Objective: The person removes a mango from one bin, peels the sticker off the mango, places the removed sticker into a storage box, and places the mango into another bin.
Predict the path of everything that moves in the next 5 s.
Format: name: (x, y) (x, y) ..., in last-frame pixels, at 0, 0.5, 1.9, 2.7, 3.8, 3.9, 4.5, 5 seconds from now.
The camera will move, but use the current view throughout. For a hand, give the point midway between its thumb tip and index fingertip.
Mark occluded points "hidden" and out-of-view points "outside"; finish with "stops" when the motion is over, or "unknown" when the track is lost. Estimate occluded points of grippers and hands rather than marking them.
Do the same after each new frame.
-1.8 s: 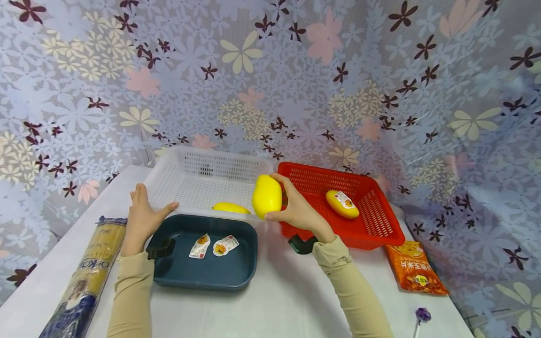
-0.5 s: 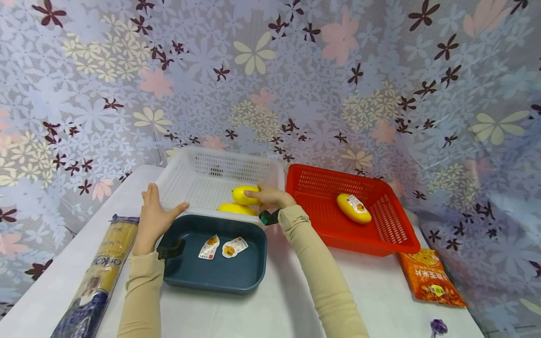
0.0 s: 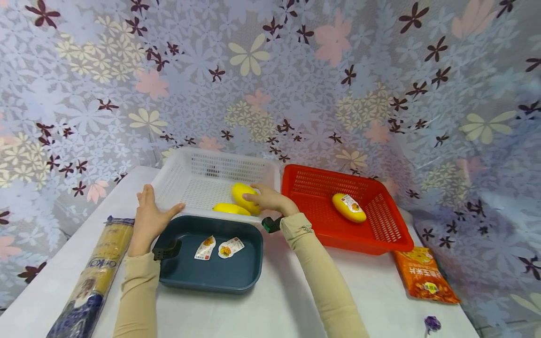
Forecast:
left hand: (174, 194) (175, 194) (233, 204) (306, 264) (339, 257) (345, 247) (377, 193) (371, 182)
right hand: (253, 191) (270, 200) (369, 216) (399, 223) (399, 232) stops

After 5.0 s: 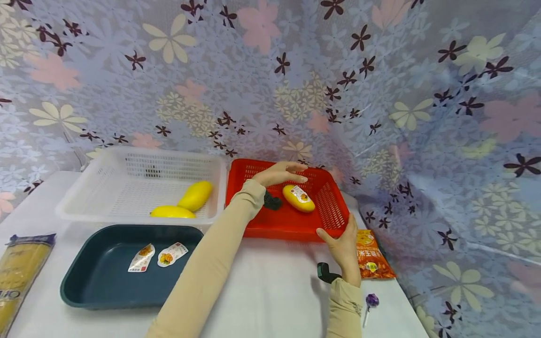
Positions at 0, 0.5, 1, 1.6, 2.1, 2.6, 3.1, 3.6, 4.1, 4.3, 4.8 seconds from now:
yellow mango: (298, 198) (298, 198) (301, 199) (300, 194) (299, 196) (306, 193) (312, 192) (295, 206) (276, 233) (269, 243) (250, 260)
white and orange fruit sticker: (300, 194) (300, 194) (303, 195) (302, 190) (302, 190) (310, 187) (316, 185) (299, 201) (280, 227) (274, 236) (255, 253)
left hand: (313, 173) (316, 181) (314, 194) (306, 194) (305, 195) (312, 191) (315, 191) (298, 208) (280, 235) (272, 244) (256, 262)
right hand: (341, 219) (341, 220) (341, 220) (341, 220) (341, 220) (341, 219) (341, 220) (342, 219) (342, 218) (344, 216) (330, 208)

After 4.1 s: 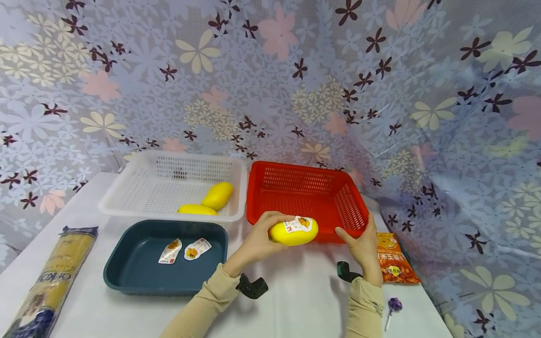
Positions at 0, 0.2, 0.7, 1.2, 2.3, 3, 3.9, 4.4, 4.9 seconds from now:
yellow mango: (293, 231) (287, 240) (268, 256) (266, 264) stops
white and orange fruit sticker: (298, 224) (291, 233) (273, 249) (270, 258) (269, 258) (267, 260) (267, 260) (266, 261) (270, 267)
left hand: (297, 233) (290, 241) (274, 258) (270, 265) (264, 264) (269, 254) (270, 246) (271, 248) (279, 253)
right hand: (360, 219) (362, 217) (347, 208) (323, 218) (274, 257) (271, 259) stops

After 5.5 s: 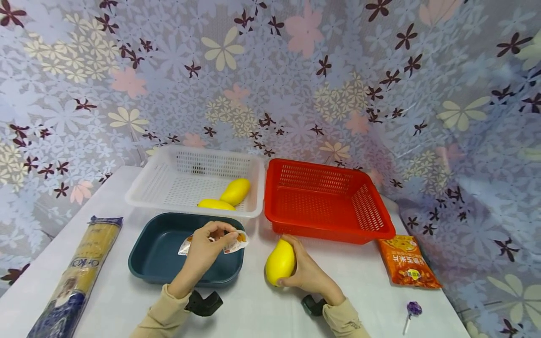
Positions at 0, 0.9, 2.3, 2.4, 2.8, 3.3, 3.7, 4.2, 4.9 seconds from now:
white and orange fruit sticker: (236, 242) (221, 249) (222, 262) stops
left hand: (245, 233) (228, 236) (232, 248) (233, 249) (228, 243) (173, 197) (148, 192) (152, 195) (154, 198)
right hand: (286, 257) (286, 257) (285, 256) (285, 256) (286, 257) (286, 257) (286, 257) (283, 259) (274, 258)

